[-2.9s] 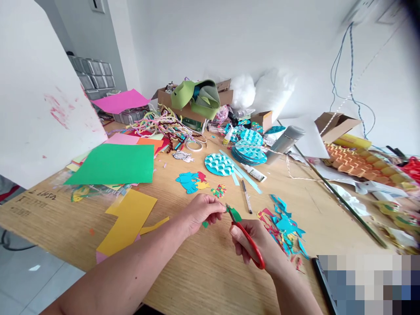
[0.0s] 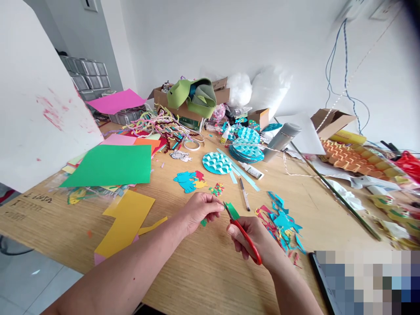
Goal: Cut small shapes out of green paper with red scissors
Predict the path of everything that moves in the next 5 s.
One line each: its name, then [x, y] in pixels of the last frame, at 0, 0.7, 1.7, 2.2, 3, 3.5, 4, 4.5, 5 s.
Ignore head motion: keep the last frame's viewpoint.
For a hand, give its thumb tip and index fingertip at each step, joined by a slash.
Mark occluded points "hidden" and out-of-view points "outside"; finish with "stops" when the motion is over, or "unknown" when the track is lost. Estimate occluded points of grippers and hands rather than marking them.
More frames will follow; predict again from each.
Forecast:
red-handled scissors: [241, 229] [257, 213] [249, 215] [240, 223] [242, 214] [233, 219] [256, 211] [251, 214] [251, 213]
small green paper piece: [232, 211] [227, 217] [229, 220] [227, 218] [228, 217] [231, 216] [234, 215] [229, 216] [232, 206]
left hand: [226, 208]/[222, 209] [227, 210]/[224, 212] [233, 217]/[228, 218] [211, 215]/[208, 218] [211, 202]/[208, 208] [215, 202]/[211, 208] [234, 217]/[231, 210] [231, 214]/[225, 215] [230, 206]/[229, 206]
right hand: [221, 230]/[236, 242] [238, 208]/[241, 214] [229, 214]/[236, 215] [232, 223]/[232, 218] [237, 212]/[239, 215] [234, 218]/[231, 219] [236, 211]/[240, 212] [231, 214]/[236, 214] [246, 203]/[236, 217]

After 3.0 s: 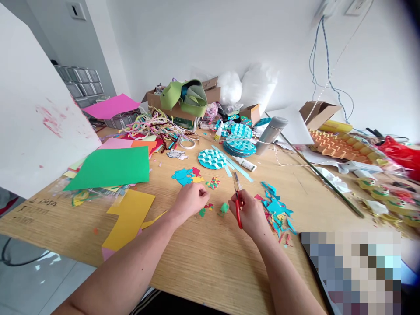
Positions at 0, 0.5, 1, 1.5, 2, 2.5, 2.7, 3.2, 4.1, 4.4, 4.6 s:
red-handled scissors: [237, 203] [228, 209] [247, 198] [244, 201] [243, 200] [250, 199] [247, 200] [249, 200] [244, 202] stops
small green paper piece: [224, 207] [226, 206] [228, 204] [224, 205] [226, 195] [229, 197] [225, 201] [222, 205] stops
left hand: [208, 195]/[205, 200] [211, 194]/[208, 200] [228, 205]/[226, 200] [225, 203]/[221, 205] [224, 195]/[224, 196] [232, 208]/[229, 185] [226, 194]/[224, 198] [230, 211]/[224, 211] [229, 208]/[224, 208] [229, 204]/[223, 202] [232, 209]/[223, 206]
right hand: [232, 201]/[234, 204] [230, 207]/[227, 208] [230, 199]/[234, 201] [225, 202]/[230, 203] [238, 191]/[230, 205] [233, 200]/[235, 201] [227, 204]/[233, 203] [230, 197]/[235, 198] [225, 200]/[232, 204] stops

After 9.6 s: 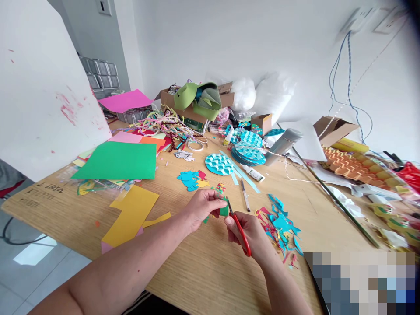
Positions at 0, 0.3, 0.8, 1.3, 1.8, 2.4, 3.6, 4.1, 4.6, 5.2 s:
small green paper piece: [224, 208] [224, 209] [224, 210] [222, 211] [221, 210] [220, 211] [217, 209] [222, 201] [219, 200] [219, 199]

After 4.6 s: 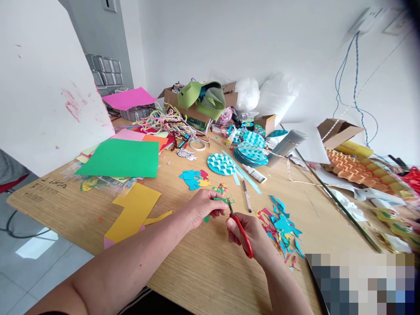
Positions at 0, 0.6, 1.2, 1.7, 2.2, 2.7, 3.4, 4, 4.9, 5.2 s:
small green paper piece: [221, 199] [221, 199] [221, 198] [222, 197] [223, 196] [223, 197] [224, 197] [228, 197] [231, 201] [232, 200]

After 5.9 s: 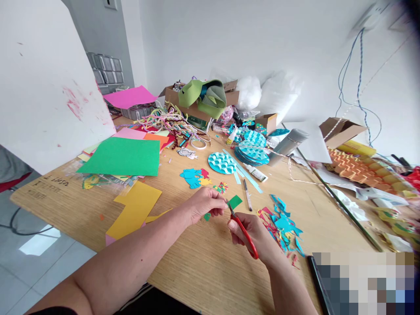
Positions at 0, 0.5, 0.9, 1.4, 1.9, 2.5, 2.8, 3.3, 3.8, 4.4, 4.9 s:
left hand: [230, 206]/[227, 208] [232, 207]/[227, 207] [230, 206]/[227, 207] [231, 204]/[227, 205] [230, 205]/[227, 206] [231, 203]/[228, 204] [230, 203]/[227, 204] [230, 203]/[227, 204] [230, 205]/[227, 205] [229, 204]/[227, 203] [218, 214]/[217, 215]

